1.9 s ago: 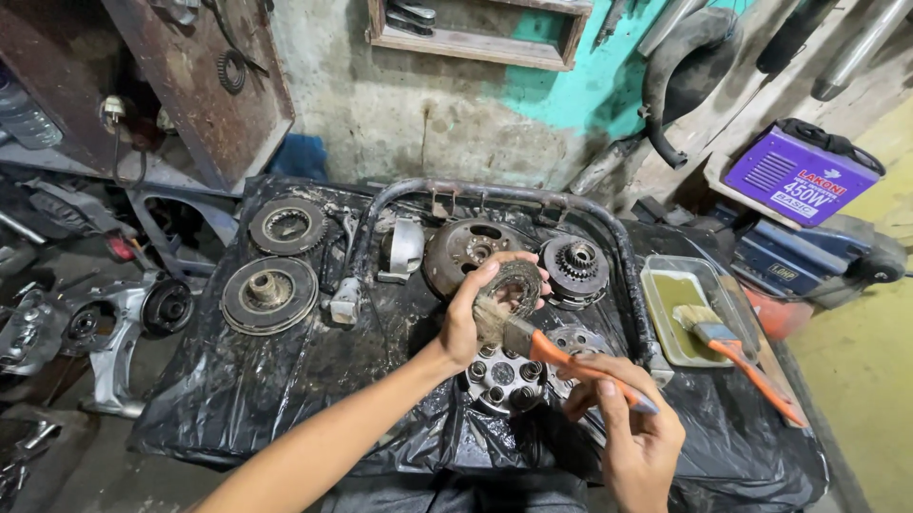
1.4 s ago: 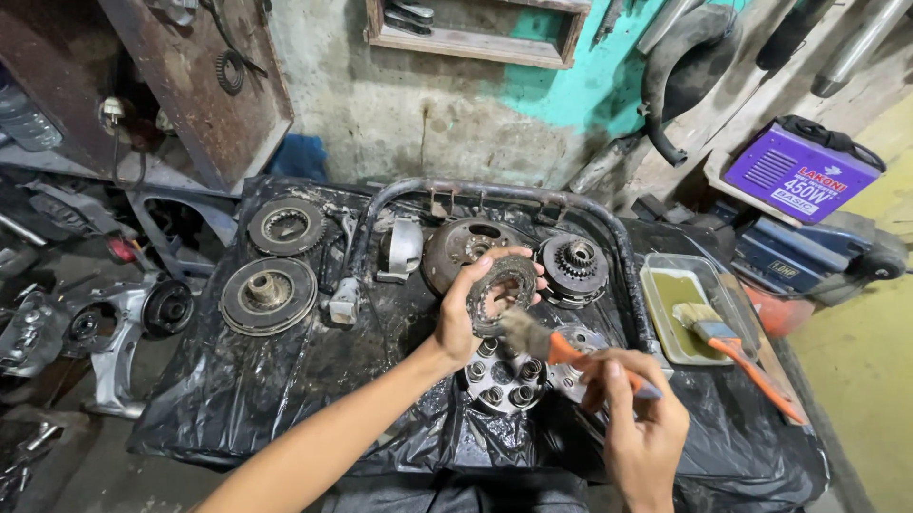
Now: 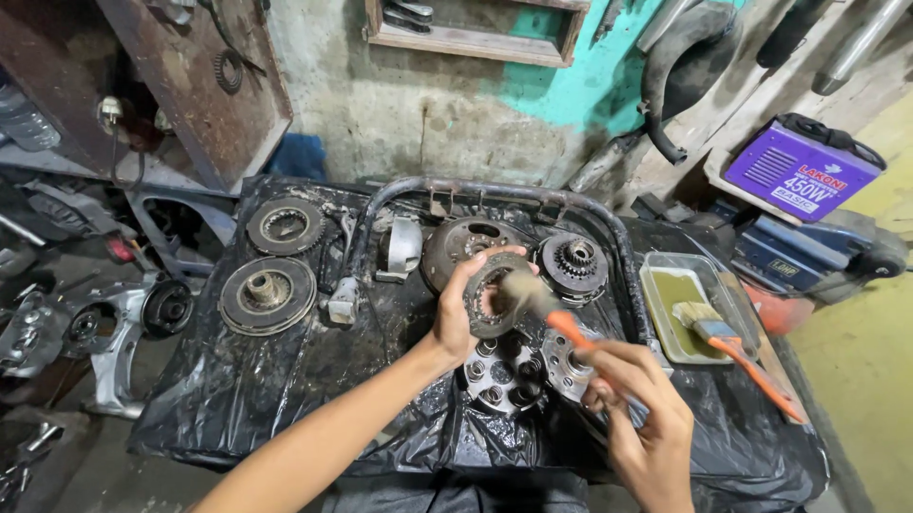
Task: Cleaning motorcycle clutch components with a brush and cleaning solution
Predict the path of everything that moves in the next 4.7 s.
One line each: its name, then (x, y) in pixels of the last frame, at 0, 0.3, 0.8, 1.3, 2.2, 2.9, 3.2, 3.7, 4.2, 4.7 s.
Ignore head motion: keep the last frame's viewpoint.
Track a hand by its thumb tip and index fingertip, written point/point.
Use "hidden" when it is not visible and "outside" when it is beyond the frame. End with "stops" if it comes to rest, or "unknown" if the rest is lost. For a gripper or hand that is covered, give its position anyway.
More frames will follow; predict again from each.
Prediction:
orange-handled paintbrush: (573, 333) (585, 327) (547, 350) (541, 338) (544, 324) (535, 329) (556, 324) (553, 331) (551, 328) (574, 335)
left hand: (477, 254)/(523, 253) (485, 258)/(525, 255) (486, 263)/(534, 260) (479, 259)/(525, 253) (467, 252)/(511, 244) (464, 251)/(505, 242) (467, 252)/(507, 243) (467, 252)/(507, 242) (473, 255)/(514, 247) (502, 275)/(534, 261)
right hand: (598, 377)/(578, 361) (610, 371)/(595, 356) (584, 396)/(562, 377) (582, 392)/(544, 376) (573, 395)/(535, 359) (562, 384)/(528, 368) (570, 369)/(547, 356) (567, 369)/(547, 358) (569, 371)/(549, 363) (602, 375)/(581, 372)

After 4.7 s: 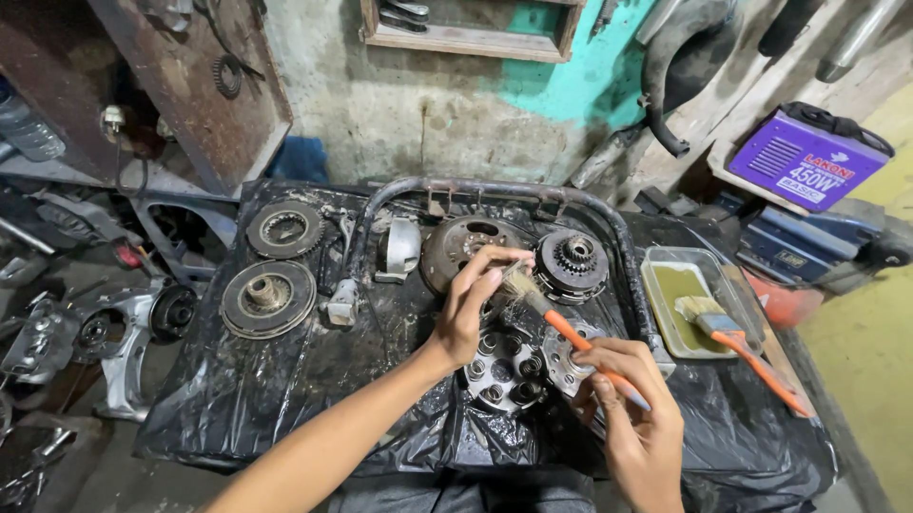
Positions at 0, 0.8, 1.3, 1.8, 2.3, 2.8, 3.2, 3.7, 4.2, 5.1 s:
orange-handled paintbrush: (569, 332) (580, 338) (581, 336) (582, 335) (600, 330) (568, 333) (566, 330) (539, 367) (549, 368) (558, 363)
left hand: (495, 274)/(528, 259) (498, 276)/(530, 262) (501, 279)/(534, 267) (502, 280)/(534, 267) (494, 272)/(532, 265) (480, 264)/(522, 256) (484, 268)/(526, 262) (487, 266)/(527, 261) (495, 273)/(535, 269) (477, 253)/(524, 249)
right hand: (597, 372)/(577, 369) (614, 377)/(591, 376) (617, 375)/(593, 373) (613, 371)/(590, 370) (637, 367)/(612, 362) (595, 375)/(574, 368) (599, 379)/(577, 367) (578, 408)/(547, 399) (585, 406)/(557, 395) (596, 402)/(570, 393)

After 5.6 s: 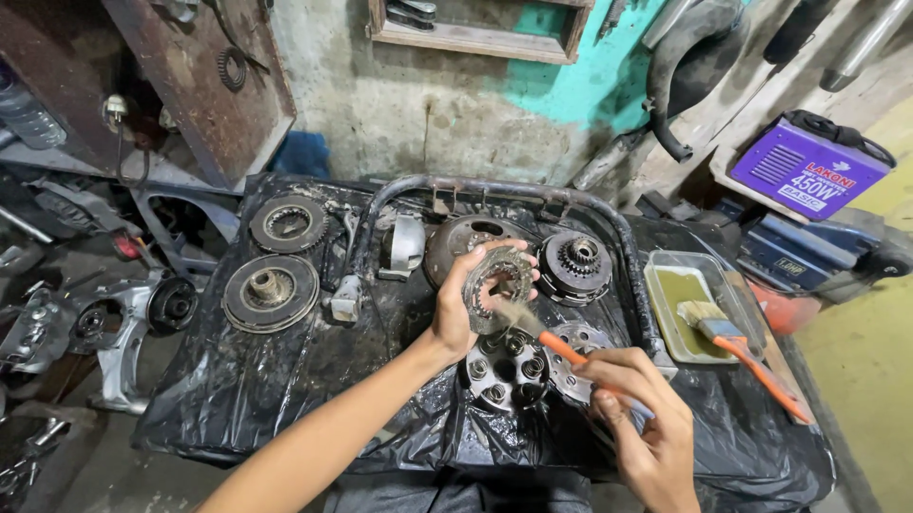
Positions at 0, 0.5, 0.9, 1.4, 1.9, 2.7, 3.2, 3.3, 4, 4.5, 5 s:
stack of toothed clutch plates: (498, 289) (497, 291) (496, 290) (498, 294) (497, 291) (497, 292) (499, 292) (499, 291) (486, 285) stops
orange-handled paintbrush: (565, 352) (581, 338) (571, 357) (581, 337) (580, 338) (584, 337) (585, 334) (572, 362) (560, 368) (536, 366) (494, 360)
left hand: (480, 250)/(525, 247) (479, 250)/(524, 250) (481, 251)/(523, 250) (480, 252)/(526, 253) (478, 252)/(524, 249) (477, 252)/(522, 250) (479, 251)/(524, 249) (480, 252)/(525, 250) (463, 244)/(504, 234) (425, 233)/(471, 235) (433, 232)/(478, 240)
right hand: (602, 392)/(577, 379) (617, 379)/(593, 369) (607, 391)/(584, 383) (618, 377)/(595, 367) (615, 377)/(595, 368) (619, 372)/(596, 368) (619, 373)/(597, 361) (611, 390)/(587, 380) (601, 400)/(577, 390) (555, 412)/(536, 390) (508, 411)/(496, 386)

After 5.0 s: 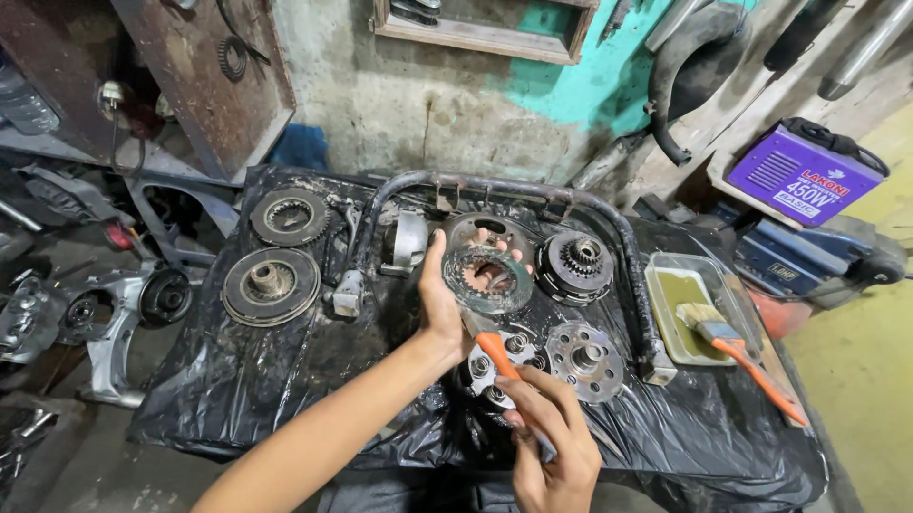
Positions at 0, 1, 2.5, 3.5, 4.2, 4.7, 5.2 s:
stack of toothed clutch plates: (486, 279) (483, 273) (508, 305) (519, 302) (566, 262) (535, 256) (516, 264)
orange-handled paintbrush: (501, 359) (527, 341) (591, 325) (581, 333) (613, 352) (602, 340) (587, 343)
left hand: (439, 230)/(484, 238) (427, 224)/(487, 224) (485, 257)/(539, 264) (496, 257)/(556, 256) (555, 215)/(612, 225) (512, 214)/(574, 213) (490, 227)/(550, 225)
right hand: (514, 411)/(502, 385) (572, 401)/(527, 369) (621, 373)/(605, 357) (606, 386)/(587, 362) (658, 417)/(629, 391) (637, 391)/(615, 375) (622, 371)/(595, 364)

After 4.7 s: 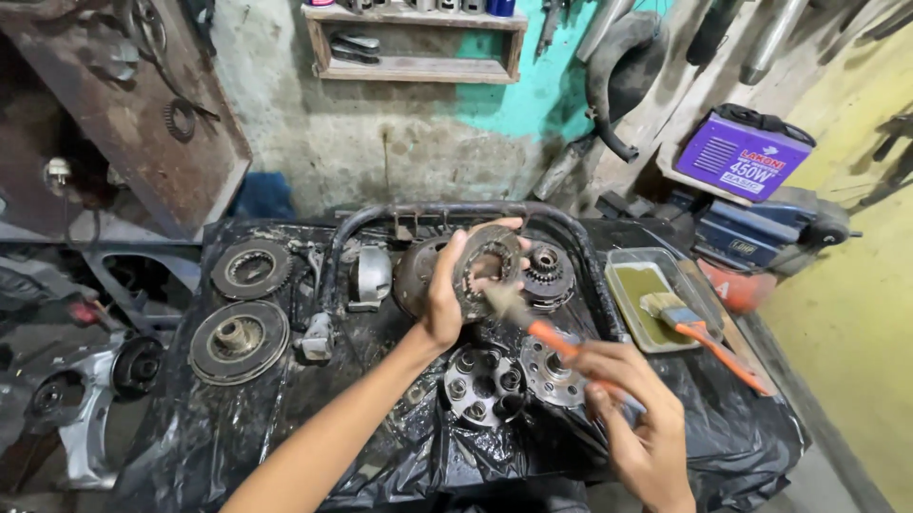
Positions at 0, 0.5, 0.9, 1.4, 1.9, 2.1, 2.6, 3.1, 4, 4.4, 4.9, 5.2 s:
stack of toothed clutch plates: (486, 271) (473, 280) (483, 293) (494, 301) (490, 301) (493, 302) (499, 306) (506, 317) (502, 313) (507, 312) (505, 305) (500, 304)
orange-handled paintbrush: (556, 342) (544, 346) (564, 346) (564, 356) (577, 346) (574, 340) (580, 350) (594, 329) (589, 332) (594, 329) (538, 355) (526, 365)
left hand: (457, 235)/(519, 225) (441, 249)/(500, 239) (454, 259)/(509, 252) (468, 265)/(525, 264) (466, 261)/(524, 261) (468, 261)/(527, 265) (470, 269)/(506, 277) (493, 277)/(524, 300) (486, 276)/(535, 278) (490, 278)/(529, 278) (475, 268)/(540, 277) (469, 259)/(538, 280)
right hand: (592, 386)/(573, 373) (578, 368)/(555, 365) (596, 358)/(576, 359) (604, 361)/(580, 362) (610, 362)/(590, 360) (614, 358)/(592, 356) (623, 354)/(599, 359) (642, 355)/(625, 345) (636, 345)/(615, 346) (648, 343)/(630, 344) (576, 402)/(558, 379) (553, 418)/(537, 391)

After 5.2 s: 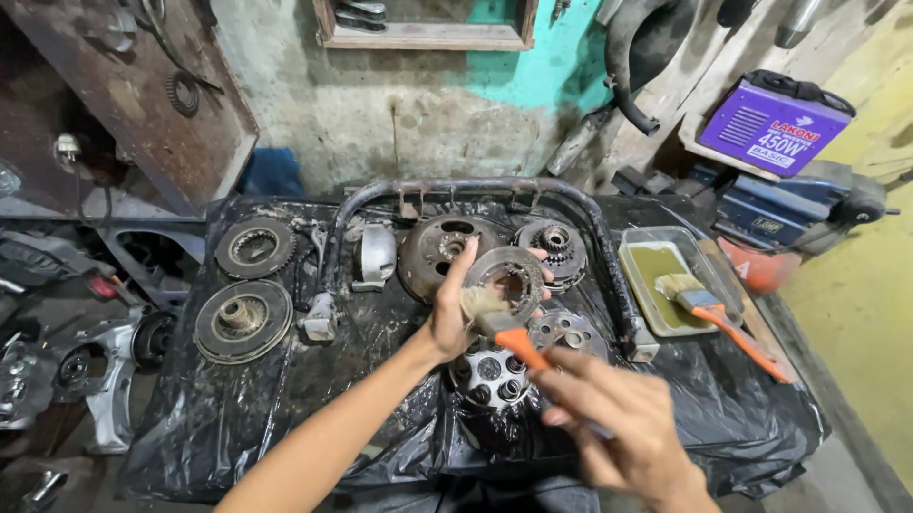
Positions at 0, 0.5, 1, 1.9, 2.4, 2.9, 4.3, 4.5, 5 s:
stack of toothed clutch plates: (504, 288) (509, 301) (506, 314) (502, 300) stops
orange-handled paintbrush: (528, 353) (532, 374) (549, 316) (574, 340) (550, 378) (596, 336) (585, 336) (562, 358) (560, 360)
left hand: (471, 241)/(543, 264) (488, 240)/(565, 278) (493, 243)/(566, 277) (482, 244)/(551, 264) (478, 247)/(544, 256) (476, 247)/(540, 252) (485, 252)/(547, 261) (481, 250)/(541, 259) (480, 253)/(541, 257)
right hand: (555, 410)/(539, 381) (573, 446)/(547, 413) (587, 373)/(561, 346) (603, 395)/(580, 359) (589, 414)/(569, 396) (634, 355)/(612, 352) (628, 354)/(601, 353) (593, 376)/(571, 368) (599, 381)/(576, 371)

